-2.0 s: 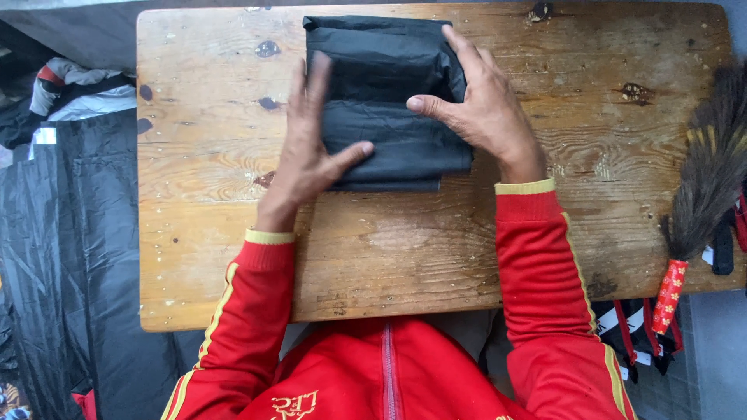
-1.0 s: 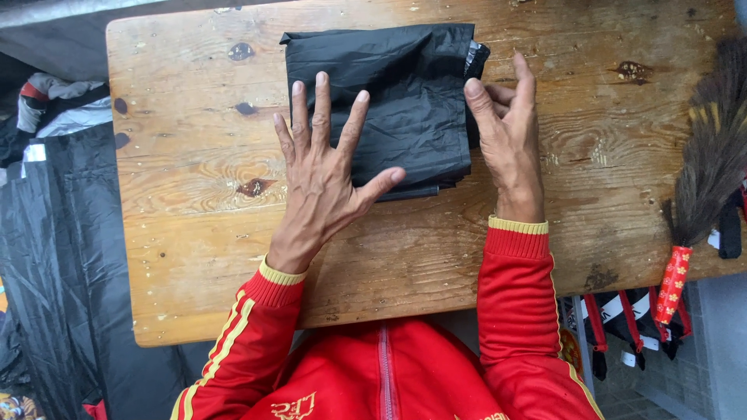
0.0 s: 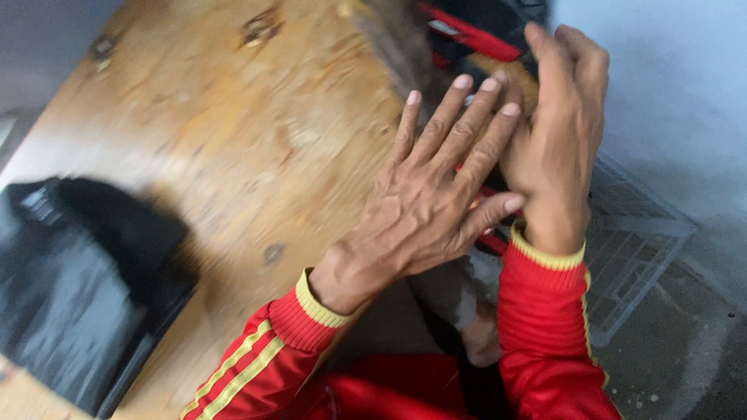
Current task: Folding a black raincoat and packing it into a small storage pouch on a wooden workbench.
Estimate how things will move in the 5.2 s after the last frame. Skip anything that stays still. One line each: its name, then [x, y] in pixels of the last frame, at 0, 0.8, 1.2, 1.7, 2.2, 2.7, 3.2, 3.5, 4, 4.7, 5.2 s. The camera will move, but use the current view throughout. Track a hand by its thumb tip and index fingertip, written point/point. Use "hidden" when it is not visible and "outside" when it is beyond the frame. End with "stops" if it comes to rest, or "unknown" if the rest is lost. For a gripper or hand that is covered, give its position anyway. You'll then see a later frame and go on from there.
black raincoat: [84, 286] [84, 286] [84, 286] [104, 268] [127, 283] [111, 286] [140, 419] [133, 414] [126, 327] [138, 289] [114, 305]
black pouch with red zipper: hidden outside [167, 89] [202, 138] stops
left hand: [519, 200]/[510, 109] [485, 217]/[481, 117] outside [50, 402]/[3, 400] [19, 376]/outside outside outside outside outside outside outside
right hand: [498, 76]/[528, 26] outside [147, 192]/[146, 186] [54, 309]/[138, 243] [61, 328]/[77, 239] [91, 378]/[68, 330] outside outside outside/[131, 411] [82, 315]/[119, 282] [8, 336]/[46, 252]

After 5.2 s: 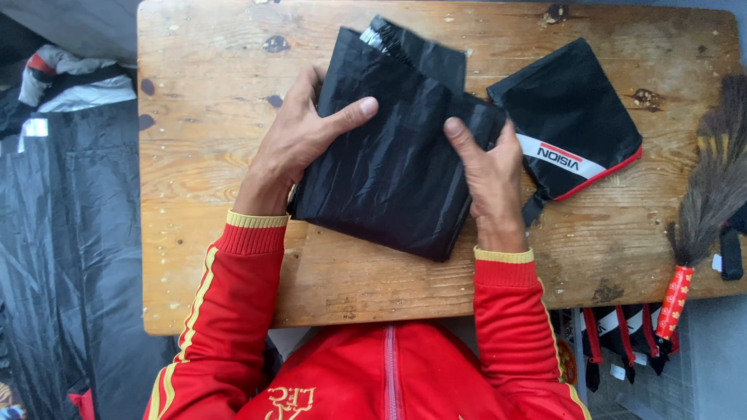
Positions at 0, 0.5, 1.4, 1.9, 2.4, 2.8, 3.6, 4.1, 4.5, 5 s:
black raincoat: [392, 146] [400, 180] [388, 194] [371, 205] [370, 204] [375, 218] [387, 196] [388, 194] [389, 198] [374, 191]
left hand: [370, 103]/[348, 86] [335, 184]/[337, 146] [353, 192]/[335, 177] [339, 176]/[319, 160] [341, 169]/[325, 157] [361, 185]/[345, 167] [398, 195]/[358, 162] [394, 197]/[356, 156] [377, 207]/[366, 171] [364, 229]/[359, 197]
right hand: [449, 123]/[485, 97] [465, 221]/[512, 189] [420, 200]/[468, 148] [373, 202]/[384, 159] [375, 194]/[387, 162] [377, 229]/[399, 155] [387, 193]/[401, 162] [404, 186]/[429, 164] [392, 206]/[392, 191] [375, 221]/[393, 167]

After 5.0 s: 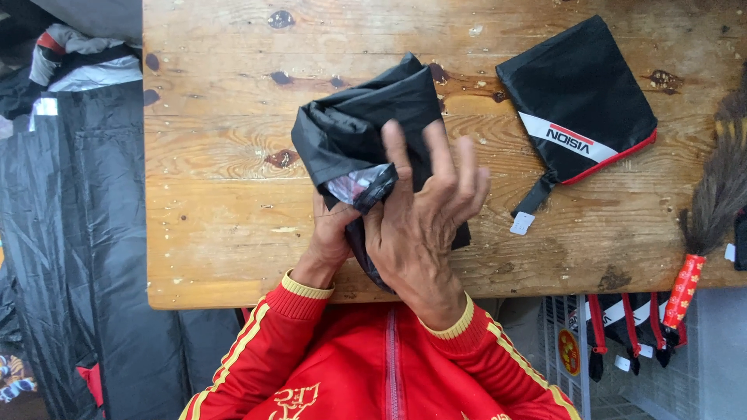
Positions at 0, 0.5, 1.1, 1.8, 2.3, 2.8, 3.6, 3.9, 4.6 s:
black raincoat: [376, 163] [392, 183] [459, 179] [374, 197] [444, 222] [421, 220] [424, 219] [424, 240] [421, 226]
black pouch with red zipper: [575, 99] [575, 99] [575, 99] [405, 90] [365, 88] [412, 88] [429, 109] [431, 137] [404, 111]
left hand: [366, 204]/[362, 172] [375, 184]/[368, 152] [416, 152]/[417, 129] [315, 102]/[340, 74] [385, 170]/[374, 141] [365, 143]/[374, 129] [414, 181]/[412, 183] [425, 231]/[428, 222] [418, 174]/[380, 114]
right hand: [376, 192]/[395, 135] [371, 192]/[419, 136] [452, 155]/[497, 135] [372, 185]/[402, 152] [444, 208]/[469, 172] [424, 219]/[448, 173] [421, 202]/[446, 179] [421, 195]/[470, 161] [433, 175]/[480, 112]

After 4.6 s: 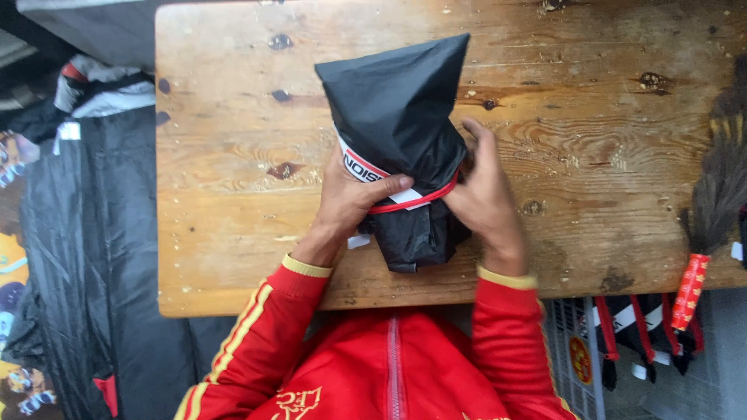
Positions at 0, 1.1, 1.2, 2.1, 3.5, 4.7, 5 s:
black raincoat: [414, 228] [411, 177] [397, 186] [396, 202] [368, 143] [331, 147] [339, 142]
black pouch with red zipper: [397, 119] [397, 94] [395, 104] [377, 118] [485, 106] [485, 106] [571, 122]
left hand: [409, 178]/[372, 122] [375, 163]/[372, 124] [365, 162]/[368, 140] [368, 196]/[371, 181] [293, 141]/[298, 101] [260, 135]/[212, 102] [257, 124]/[229, 103]
right hand: [423, 178]/[467, 117] [416, 193]/[411, 177] [418, 195]/[397, 179] [398, 186]/[392, 186] [409, 208]/[436, 171] [377, 174]/[389, 124] [472, 147]/[498, 121]

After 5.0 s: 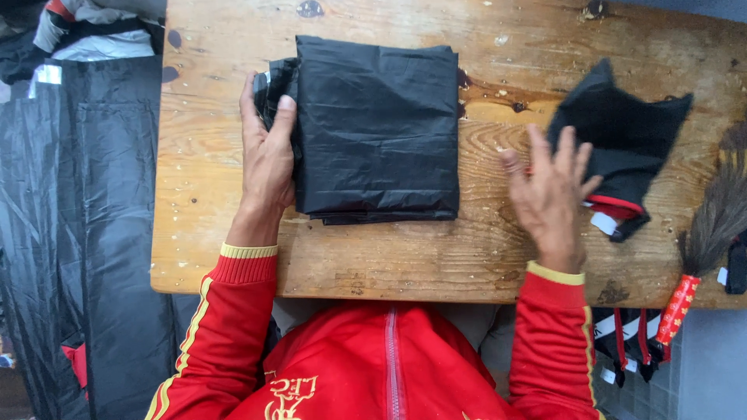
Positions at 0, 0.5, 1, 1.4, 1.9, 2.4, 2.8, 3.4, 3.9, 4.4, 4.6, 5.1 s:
black raincoat: [368, 131] [400, 129] [352, 116] [364, 110] [365, 114] [363, 116] [362, 113] [357, 140] [358, 134] [344, 148] stops
left hand: [287, 101]/[256, 73] [336, 133]/[287, 85] [301, 114]/[259, 64] [232, 103]/[176, 41] [346, 215]/[354, 151] [342, 177]/[348, 167] [352, 185]/[351, 162] [372, 193]/[407, 178] [360, 183]/[407, 184] [372, 180]/[392, 169] [387, 170]/[392, 168] [357, 140]/[358, 121]
right hand: [507, 153]/[530, 128] [337, 217]/[334, 156] [420, 156]/[422, 122] [530, 146]/[546, 124] [431, 208]/[438, 135] [445, 206]/[421, 150] [452, 170]/[430, 152] [440, 185]/[426, 177] [483, 205]/[475, 148] [483, 152]/[485, 147] [475, 142]/[489, 122] [384, 122]/[395, 117]

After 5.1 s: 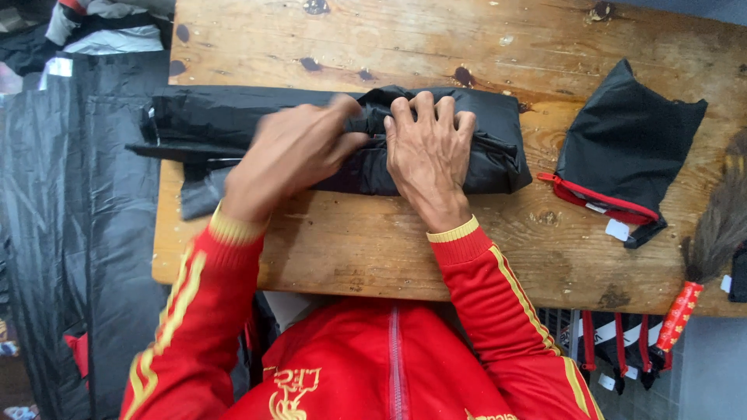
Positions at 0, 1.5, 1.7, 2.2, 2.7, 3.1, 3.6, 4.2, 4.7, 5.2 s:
black raincoat: [344, 140] [338, 143] [344, 142] [340, 143] [337, 139] [489, 128] [496, 133] [478, 134] [472, 133] [454, 157]
left hand: [359, 137]/[361, 118] [328, 195]/[306, 119] [299, 147]/[263, 153] [249, 194]/[160, 209] [303, 134]/[268, 137] [445, 179]/[463, 122] [455, 170]/[482, 159] [516, 205]/[509, 149] [452, 151]/[413, 120] [402, 163]/[403, 133]
right hand: [386, 119]/[398, 115] [353, 158]/[401, 114] [363, 138]/[402, 113] [364, 141]/[395, 95] [369, 140]/[407, 81] [393, 135]/[418, 98] [577, 103]/[557, 78] [579, 125]/[623, 92] [510, 108]/[558, 104] [543, 118]/[551, 126]

